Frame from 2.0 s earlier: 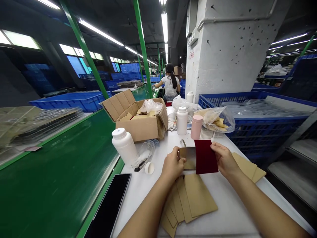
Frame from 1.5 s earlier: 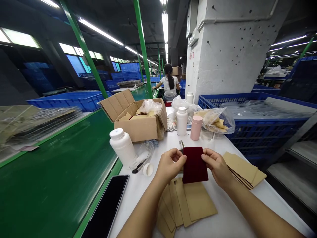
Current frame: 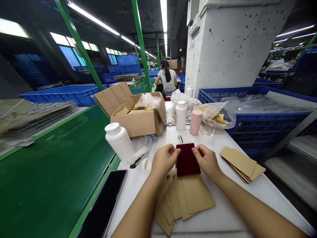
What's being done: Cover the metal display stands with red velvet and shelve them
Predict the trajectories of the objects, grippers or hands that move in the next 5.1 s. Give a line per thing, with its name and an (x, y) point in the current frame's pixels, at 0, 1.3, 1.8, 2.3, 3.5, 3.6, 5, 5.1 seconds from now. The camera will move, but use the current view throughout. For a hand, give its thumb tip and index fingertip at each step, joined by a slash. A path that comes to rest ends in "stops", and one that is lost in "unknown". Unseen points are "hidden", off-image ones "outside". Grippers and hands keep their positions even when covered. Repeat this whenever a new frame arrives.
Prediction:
left hand: (179, 149)/(176, 156) (179, 149)/(176, 156) (179, 148)/(176, 156) (179, 147)/(176, 156) (185, 142)/(181, 142) (186, 143)/(183, 145) (190, 145)/(184, 145) (191, 144)/(185, 145)
right hand: (193, 148)/(195, 156) (192, 148)/(195, 156) (192, 147)/(196, 155) (192, 146)/(195, 155) (190, 141)/(199, 154) (192, 141)/(199, 154) (193, 158)/(199, 162) (194, 158)/(199, 162)

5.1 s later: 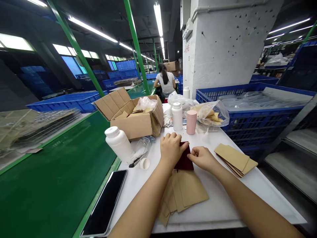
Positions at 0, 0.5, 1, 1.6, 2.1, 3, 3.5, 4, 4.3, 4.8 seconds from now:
red velvet sheet: (185, 157) (184, 157) (183, 152) (181, 153) (181, 153) (184, 136) (186, 137) (185, 137) (188, 137) (190, 138)
metal display stand: hidden hidden (182, 141) (176, 141) (177, 141) (175, 146) (178, 146) (177, 147) (180, 149) (181, 149)
left hand: (186, 143)/(180, 144) (186, 141)/(185, 140) (183, 148)/(183, 137) (177, 153)/(172, 152) (177, 163)/(175, 158) (191, 151)/(184, 140) (187, 147)/(187, 142) (192, 152)/(186, 143) (194, 152)/(187, 142) (195, 152)/(188, 141)
right hand: (189, 156)/(194, 160) (190, 154)/(194, 158) (189, 153)/(193, 158) (186, 150)/(187, 153) (192, 163)/(187, 160) (196, 147)/(193, 139) (201, 142)/(196, 139) (199, 143)/(195, 139) (194, 147)/(197, 140) (208, 141)/(201, 140)

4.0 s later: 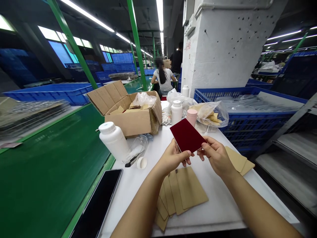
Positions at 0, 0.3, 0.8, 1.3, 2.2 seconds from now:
red velvet sheet: (188, 136) (190, 137) (193, 138) (195, 140) (194, 163)
metal display stand: (178, 147) (181, 149) (183, 149) (193, 126) (192, 148)
left hand: (195, 152)/(188, 143) (197, 153)/(189, 142) (199, 153)/(190, 141) (191, 147)/(190, 143) (185, 148)/(188, 152)
right hand: (202, 143)/(197, 139) (197, 147)/(199, 140) (212, 142)/(204, 140) (208, 141)/(200, 145) (206, 166)/(201, 153)

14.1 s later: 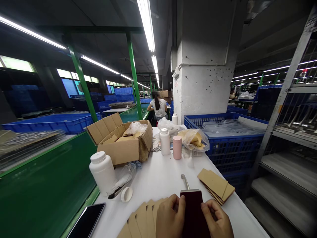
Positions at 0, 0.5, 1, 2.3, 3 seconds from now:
left hand: (182, 195)/(180, 213) (181, 192)/(179, 212) (181, 190)/(177, 205) (195, 197)/(196, 193) (185, 201)/(180, 185)
right hand: (202, 202)/(203, 215) (202, 202)/(203, 215) (203, 203)/(203, 216) (200, 213)/(205, 201) (196, 198)/(195, 198)

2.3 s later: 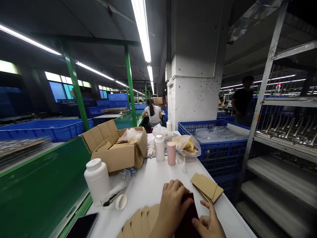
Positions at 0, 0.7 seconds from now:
left hand: (189, 200)/(189, 195) (179, 204)/(174, 189)
right hand: (193, 216)/(198, 205) (189, 201)/(188, 201)

